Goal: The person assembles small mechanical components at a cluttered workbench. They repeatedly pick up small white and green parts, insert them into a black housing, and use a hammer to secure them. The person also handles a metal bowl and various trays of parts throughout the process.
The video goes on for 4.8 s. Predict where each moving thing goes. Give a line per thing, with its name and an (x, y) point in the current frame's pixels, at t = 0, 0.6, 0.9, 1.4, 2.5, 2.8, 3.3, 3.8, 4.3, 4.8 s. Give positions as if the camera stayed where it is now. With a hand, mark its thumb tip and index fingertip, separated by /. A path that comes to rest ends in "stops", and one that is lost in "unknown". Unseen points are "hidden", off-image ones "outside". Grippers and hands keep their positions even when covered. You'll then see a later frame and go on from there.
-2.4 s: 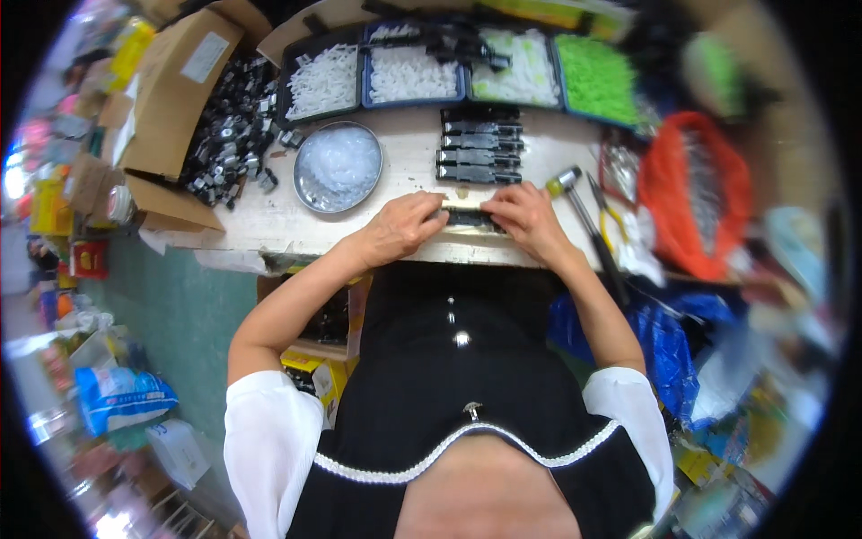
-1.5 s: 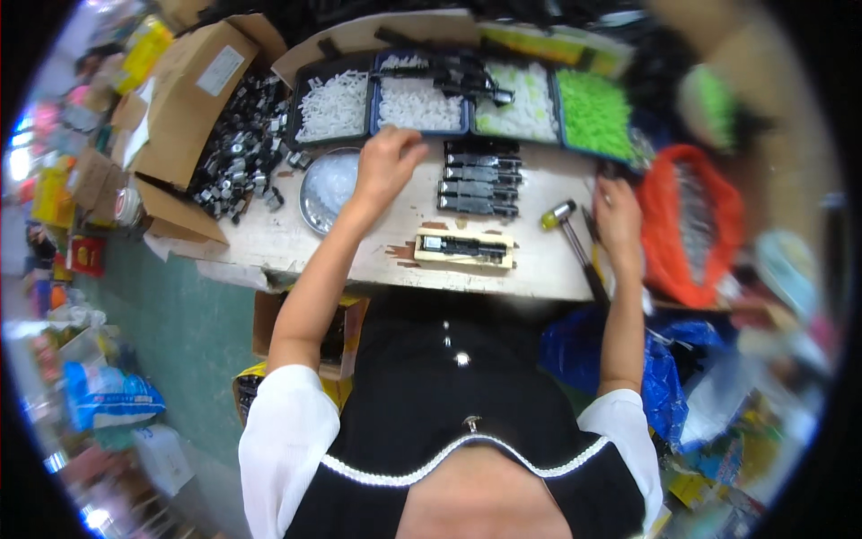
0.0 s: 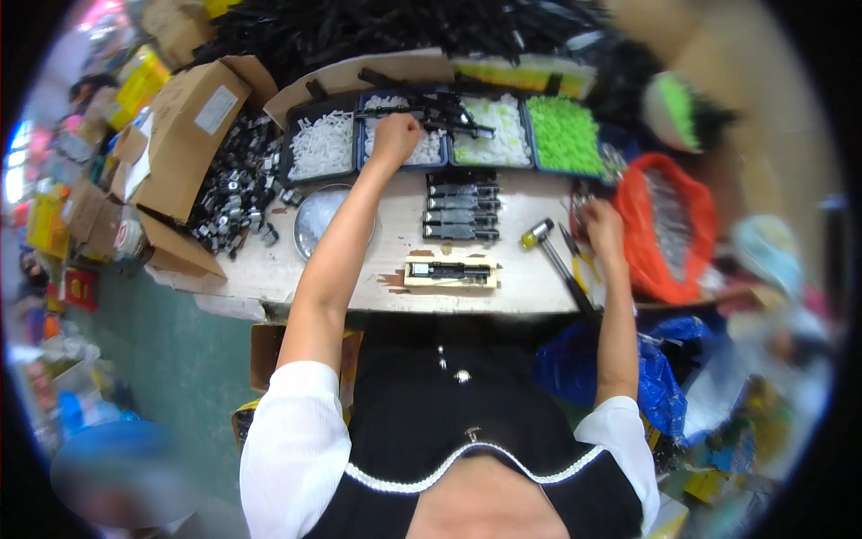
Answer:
small white plastic part: hidden (452, 238) (451, 262) (446, 256) (439, 257) (435, 260) (430, 264) (431, 262) hidden hidden
small metal pin: hidden (481, 231) (455, 252) (446, 248) hidden hidden hidden hidden hidden hidden
left hand: (420, 132)/(415, 127) (444, 234)/(451, 225) (445, 267)/(449, 249) (441, 260)/(447, 242) (436, 261)/(442, 247) (423, 263)/(425, 249) (425, 267)/(427, 254) (426, 268)/(428, 254) (478, 197)/(471, 189) (491, 147)/(486, 142)
right hand: (591, 214)/(588, 208) (497, 233)/(495, 227) (459, 248)/(456, 244) (456, 245)/(453, 240) (447, 257)/(448, 250) (454, 263)/(457, 261) (438, 263)/(439, 261) (442, 263)/(443, 261) (504, 245)/(498, 232) (513, 254)/(510, 248)

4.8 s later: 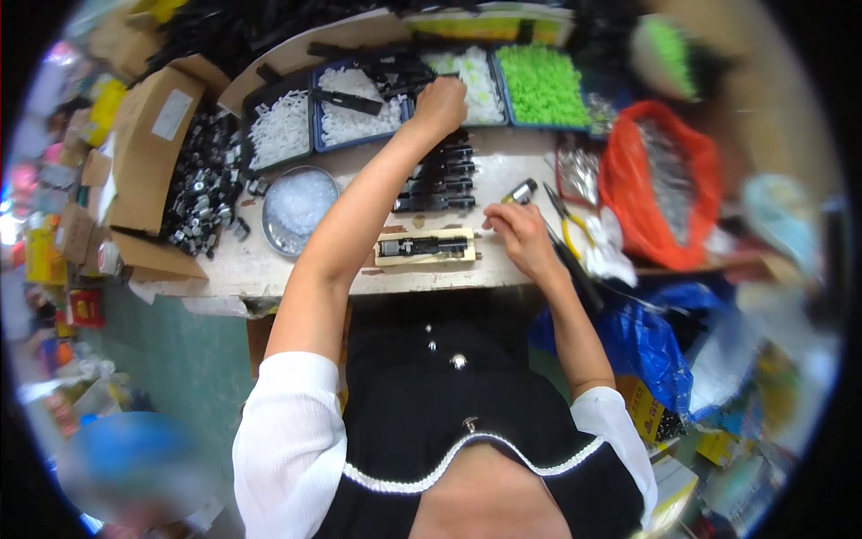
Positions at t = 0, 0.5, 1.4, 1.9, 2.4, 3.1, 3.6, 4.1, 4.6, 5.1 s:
small white plastic insert: hidden (430, 115) (423, 235) (417, 243) (413, 243) hidden hidden hidden hidden hidden
small green plastic part: hidden hidden hidden hidden hidden hidden hidden (542, 94) (476, 213) (467, 215)
left hand: (462, 106)/(457, 101) (425, 118)/(427, 111) (412, 239)/(415, 233) (408, 249)/(409, 236) (418, 255)/(414, 235) (541, 129)/(532, 116) (531, 113)/(533, 105) (543, 102)/(546, 94) (475, 220)/(479, 205) (469, 219)/(472, 210)
right hand: (494, 221)/(490, 215) (507, 199)/(508, 196) (421, 223)/(420, 229) (431, 245)/(431, 241) (433, 251)/(429, 246) (568, 186)/(567, 180) (569, 183)/(567, 177) (575, 175)/(573, 164) (491, 207)/(490, 196) (477, 213)/(476, 203)

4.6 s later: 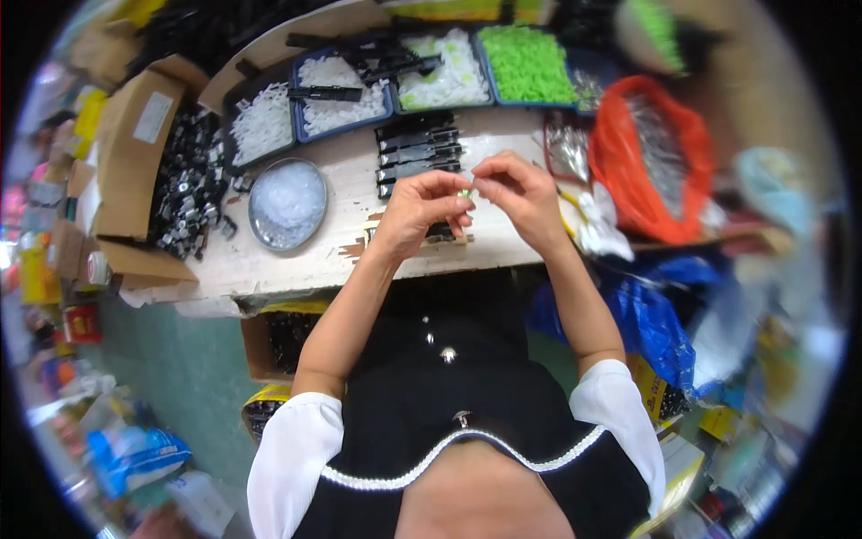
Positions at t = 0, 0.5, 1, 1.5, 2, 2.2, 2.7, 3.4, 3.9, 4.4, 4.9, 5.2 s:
small green plastic part: (465, 194) (449, 198) (446, 203) (446, 205) (444, 205) (443, 207) (447, 214) (420, 219) (416, 225) (413, 228) stops
small metal pin: (473, 182) (458, 190) hidden hidden hidden hidden (456, 203) (432, 223) hidden hidden hidden hidden
left hand: (464, 201)/(468, 185) (458, 200)/(461, 190) (457, 204)/(460, 194) (453, 207)/(455, 195) (453, 204)/(457, 197) (453, 207)/(456, 193) (445, 215)/(446, 203) (424, 229)/(424, 216) (396, 227)/(394, 219) (409, 237)/(406, 232) (414, 235)/(410, 227) (421, 236)/(421, 226)
right hand: (480, 186)/(478, 176) (466, 192)/(465, 182) (463, 207)/(457, 193) (466, 201)/(462, 192) (464, 206)/(459, 196) (461, 205)/(458, 195) (461, 201)/(459, 192) (442, 222)/(442, 216) (437, 227)/(438, 220) (424, 232)/(424, 230) (479, 185)/(477, 177) (676, 149)/(678, 139)

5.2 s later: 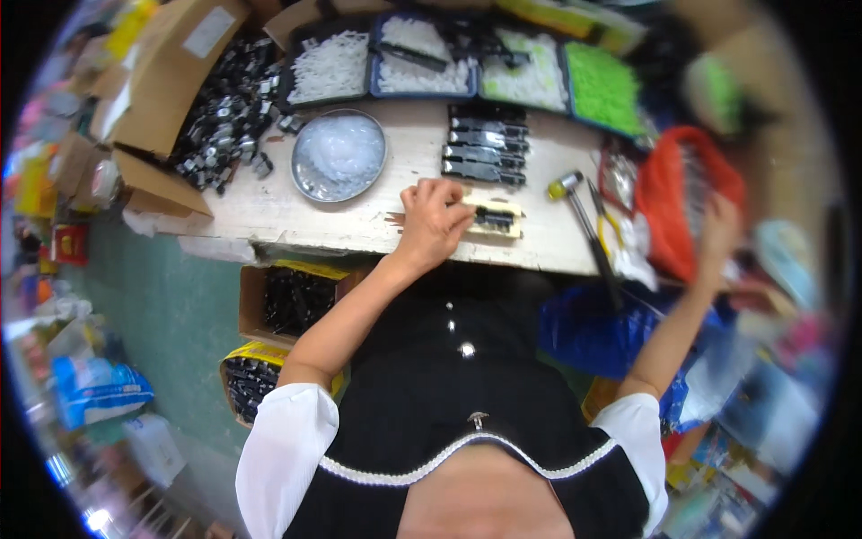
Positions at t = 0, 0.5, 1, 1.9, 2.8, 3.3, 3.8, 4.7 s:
small white plastic peg: hidden hidden (332, 52) (369, 154) (415, 171) (438, 184) (450, 202) (463, 208)
gray metal spring: hidden hidden hidden (675, 192) (470, 182) (462, 189) (468, 204) (494, 215)
left hand: (469, 221)/(473, 211) (349, 70)/(342, 66) (332, 56)/(327, 51) (365, 160)/(368, 156) (407, 170)/(409, 163) (433, 177)/(434, 173) (439, 191)/(443, 190) (464, 218)/(465, 199)
right hand: (710, 200)/(713, 192) (695, 219)/(706, 207) (705, 218)/(706, 214) (678, 187)/(677, 174) (482, 195)/(480, 177) (489, 204)/(480, 186) (488, 218)/(476, 198) (515, 219)/(515, 218)

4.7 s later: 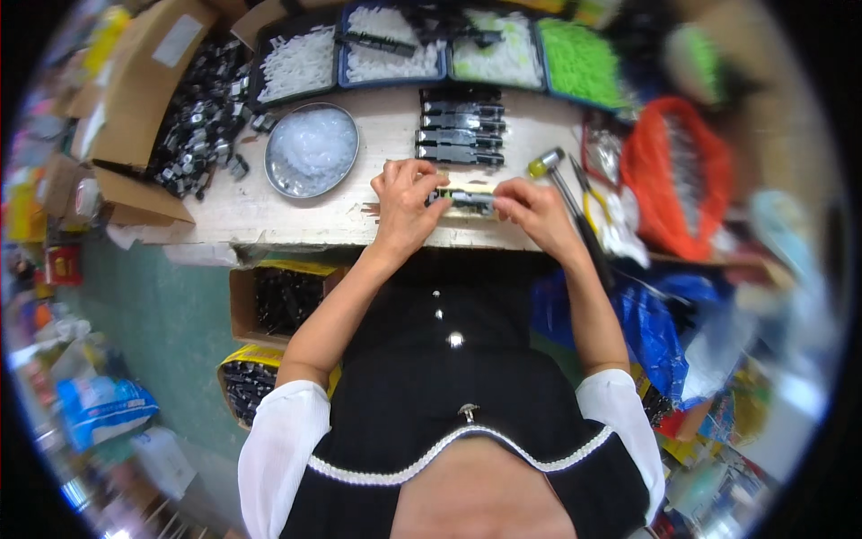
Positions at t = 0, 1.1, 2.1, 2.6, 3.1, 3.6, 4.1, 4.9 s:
black housing cover: hidden hidden hidden outside outside (490, 141) (435, 152) (430, 197)
left hand: (446, 204)/(444, 184) (446, 205)/(441, 192) (441, 207)/(438, 204) (436, 211)/(437, 206) (423, 198)/(424, 194) (421, 196)/(417, 182) (388, 206)/(383, 188) (401, 213)/(394, 186)
right hand: (497, 201)/(498, 200) (489, 198)/(488, 199) (482, 201)/(490, 203) outside outside (483, 155)/(491, 138) (438, 190)/(443, 170) (427, 208)/(420, 188)

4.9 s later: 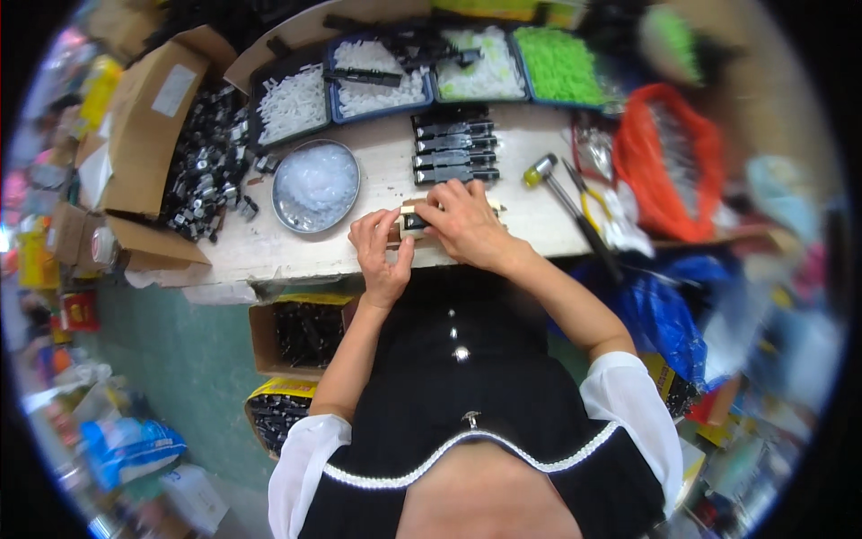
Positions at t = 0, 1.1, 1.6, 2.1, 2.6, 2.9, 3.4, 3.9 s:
hammer with yellow-tipped head: (568, 205) (568, 205) (574, 210) (551, 214) (535, 229) (529, 230) (489, 233) (458, 202)
black housing cover: (434, 218) (452, 217) stops
left hand: (408, 237)/(398, 212) (405, 228)/(416, 210) (401, 230)/(431, 217) (408, 232)/(453, 218) (412, 232)/(451, 219) (415, 230)/(451, 219) (418, 225)/(434, 186) (414, 241)/(388, 199)
right hand: (432, 229)/(423, 211) (482, 183)/(487, 165) (544, 186)/(545, 172) (531, 201)/(532, 194) (507, 221)/(512, 213) (501, 219)/(508, 214) (476, 215)/(469, 201) (437, 189)/(438, 180)

